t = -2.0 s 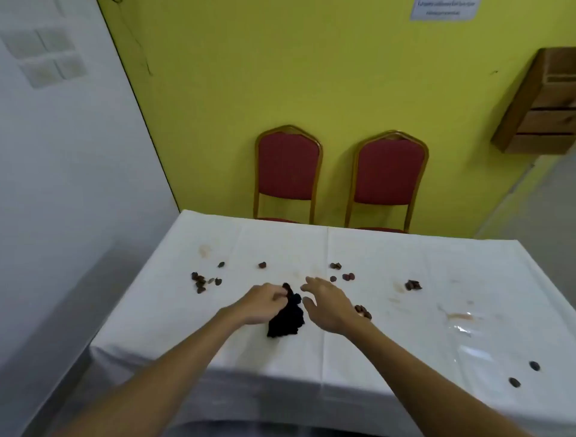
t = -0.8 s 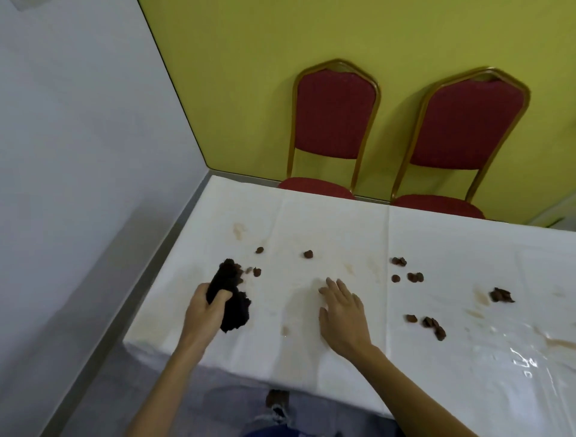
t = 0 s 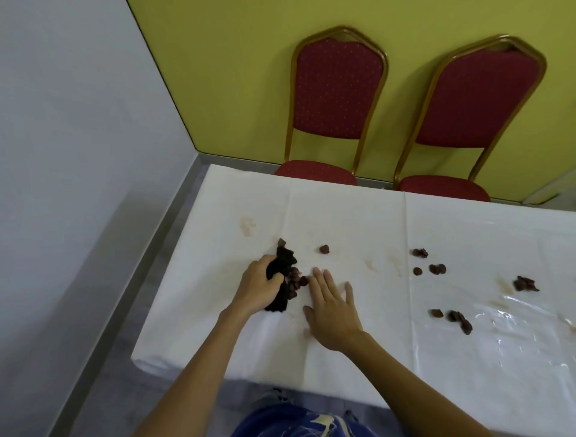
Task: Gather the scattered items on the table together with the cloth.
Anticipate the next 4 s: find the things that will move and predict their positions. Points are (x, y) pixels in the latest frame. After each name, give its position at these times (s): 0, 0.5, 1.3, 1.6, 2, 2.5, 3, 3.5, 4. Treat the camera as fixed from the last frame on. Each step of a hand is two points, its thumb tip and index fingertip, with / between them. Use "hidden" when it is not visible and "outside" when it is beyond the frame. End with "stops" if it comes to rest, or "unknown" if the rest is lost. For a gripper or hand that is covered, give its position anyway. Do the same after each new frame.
black cloth: (281, 278) (300, 245) (351, 264) (269, 281) (375, 301) (405, 313) (428, 233) (443, 281) (364, 270)
pile of small brown pieces: (295, 281) (307, 294) (307, 294) (307, 294) (389, 318) (422, 329) (440, 356) stops
cluster of small brown pieces: (427, 262) (427, 262) (427, 262) (427, 262) (427, 262) (427, 262) (427, 262) (438, 297) (422, 316)
left hand: (276, 274)/(279, 258) (296, 254)/(297, 241) (344, 258)/(360, 251) (270, 276)/(275, 263) (370, 310)/(375, 289) (405, 323)/(403, 303) (420, 238)/(419, 222) (426, 283)/(443, 275) (359, 273)/(367, 261)
right hand: (307, 303)/(313, 272) (362, 322)/(375, 295) (372, 339)/(389, 314) (375, 341)/(391, 315) (384, 343)/(392, 318) (458, 388)/(459, 368) (480, 385)/(492, 366) stops

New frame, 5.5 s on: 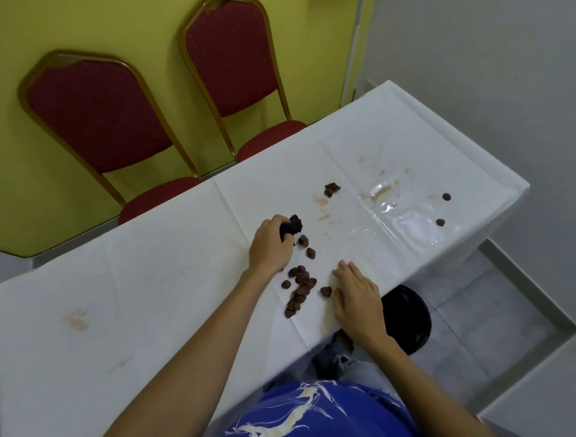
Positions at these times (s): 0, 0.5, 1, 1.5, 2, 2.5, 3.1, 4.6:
black cloth: (290, 228) (314, 255) (329, 157) (331, 193) (303, 223) (307, 230) (390, 232) (448, 189)
cluster of small brown pieces: (306, 247) (323, 270) hidden hidden hidden hidden hidden hidden
clump of small brown pieces: (331, 189) (331, 189) (331, 189) (324, 209) (313, 255) stops
left hand: (284, 231)/(288, 221) (306, 254)/(317, 249) (322, 161)/(329, 150) (314, 193)/(334, 187) (291, 223)/(310, 213) (294, 231)/(313, 221) (371, 237)/(377, 219) (380, 267)/(375, 241)
right hand: (336, 292)/(335, 274) (346, 291)/(341, 272) (360, 275)/(358, 252) (359, 271)/(357, 249) (355, 267)/(356, 245) (354, 258)/(349, 246) (394, 224)/(386, 222) (459, 202)/(459, 190)

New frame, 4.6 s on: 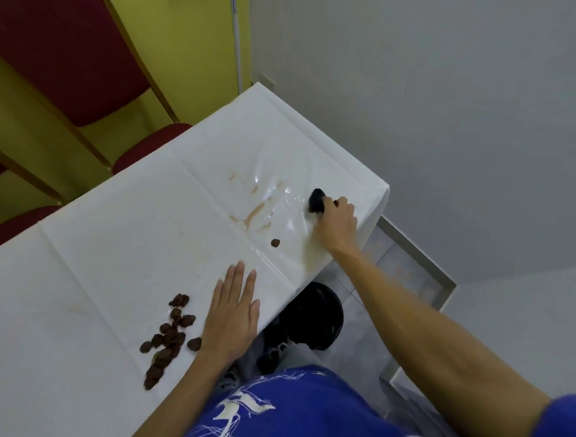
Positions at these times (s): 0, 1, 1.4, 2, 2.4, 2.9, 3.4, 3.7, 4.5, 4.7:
black cloth: (317, 202) (230, 261) (239, 262) (211, 289) (191, 302) (146, 292) (102, 351) (114, 403) (80, 350) (118, 321)
left hand: (254, 301)/(248, 271) (188, 302)/(183, 275) (94, 371)/(70, 348) (94, 379)/(71, 360) (92, 380)/(69, 362) (95, 379)/(71, 361) (78, 382)/(70, 359) (75, 385)/(69, 360) (84, 387)/(71, 360) (84, 389)/(78, 363)
right hand: (327, 215)/(328, 201) (231, 275)/(231, 254) (235, 272)/(243, 256) (206, 300)/(209, 282) (183, 320)/(197, 303) (158, 305)/(146, 285) (97, 370)/(92, 356) (122, 423)/(113, 411) (91, 358)/(74, 344) (130, 325)/(117, 313)

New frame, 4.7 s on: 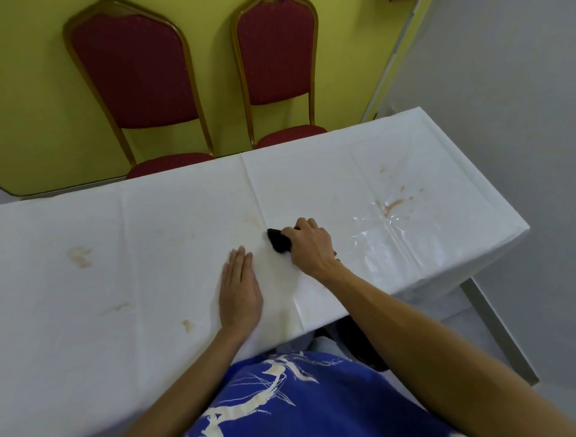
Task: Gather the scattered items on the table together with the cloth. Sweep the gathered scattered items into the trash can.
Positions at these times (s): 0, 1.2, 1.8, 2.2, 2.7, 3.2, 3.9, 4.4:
black cloth: (280, 240) (301, 216) (281, 256) (288, 258) stops
trash can with black liner: (362, 342) (362, 342) (362, 342) (362, 342) (362, 342) (362, 342) (362, 342) (374, 330)
left hand: (248, 276)/(245, 257) (249, 277)/(247, 258) (253, 278)/(253, 257) (290, 276)/(293, 250) (398, 319)/(409, 300) (417, 363)/(419, 346) (365, 332)/(367, 324) (350, 328)/(353, 313)
right hand: (295, 244)/(286, 233) (308, 214)/(303, 201) (295, 267)/(298, 252) (319, 275)/(318, 263) (429, 335)/(424, 317) (466, 379)/(467, 365) (398, 351)/(407, 351) (391, 363)/(396, 353)

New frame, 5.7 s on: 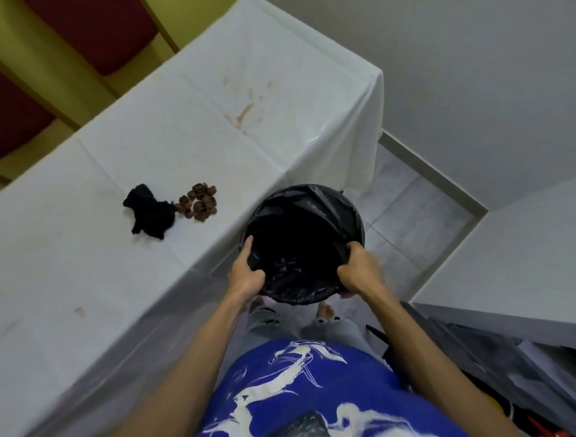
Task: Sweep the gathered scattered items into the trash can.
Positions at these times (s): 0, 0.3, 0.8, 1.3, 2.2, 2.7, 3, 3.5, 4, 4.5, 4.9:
black cloth: (149, 214) (149, 214) (149, 214) (149, 214) (178, 192) (209, 184) (278, 232) (198, 197) (225, 199) (245, 221) (197, 195)
trash can with black liner: (301, 244) (296, 250) (286, 247) (286, 247) (286, 249) (287, 250) (288, 249) (289, 251) (290, 249) (290, 250) (286, 253)
pile of small brown pieces: (198, 202) (198, 202) (198, 202) (198, 202) (204, 202) (224, 207) hidden hidden hidden hidden hidden
left hand: (256, 277)/(251, 236) (250, 275)/(247, 238) (234, 263)/(234, 235) (174, 216)/(168, 199) (161, 198)/(175, 175) (189, 198)/(205, 173) (261, 244)/(282, 225) (179, 206)/(186, 182) (203, 196)/(217, 175) (230, 225)/(234, 201) (183, 198)/(182, 177)
right hand: (348, 271)/(346, 251) (335, 283)/(337, 256) (321, 280)/(326, 255) (317, 277)/(322, 252) (322, 283)/(326, 256) (321, 282)/(327, 255) (319, 280)/(327, 255) (324, 283)/(328, 255) (325, 280)/(330, 255) (322, 282)/(328, 256) (320, 286)/(327, 261)

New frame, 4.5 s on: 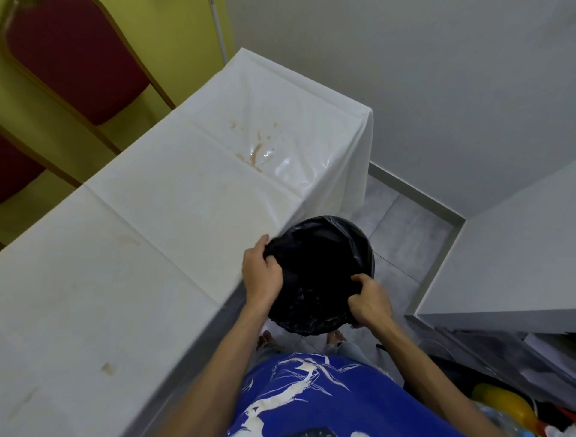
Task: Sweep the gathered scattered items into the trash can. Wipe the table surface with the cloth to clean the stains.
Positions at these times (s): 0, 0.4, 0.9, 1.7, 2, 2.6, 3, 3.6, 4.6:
black cloth: (275, 251) (223, 231) (215, 238) (215, 238) (215, 238) (215, 238) (215, 238) (215, 238) (221, 238)
trash can with black liner: (319, 274) (316, 278) (351, 276) (371, 266) (357, 262) (351, 243) stops
pile of small brown pieces: hidden hidden hidden (360, 275) (346, 270) (342, 250) (343, 245) hidden hidden
left hand: (265, 256)/(265, 233) (214, 235)/(210, 215) (296, 272)/(307, 254) (331, 284)/(333, 266) (325, 274)/(329, 265) (328, 255)/(328, 246) (331, 252)/(329, 244) (341, 241)/(343, 234) (212, 230)/(201, 226)
right hand: (354, 301)/(355, 275) (354, 305)/(354, 280) (397, 313)/(392, 285) (405, 293)/(400, 276) (380, 283)/(381, 273) (373, 263)/(371, 252) (369, 265)/(374, 260) (357, 235)/(359, 228) (224, 222)/(233, 220)

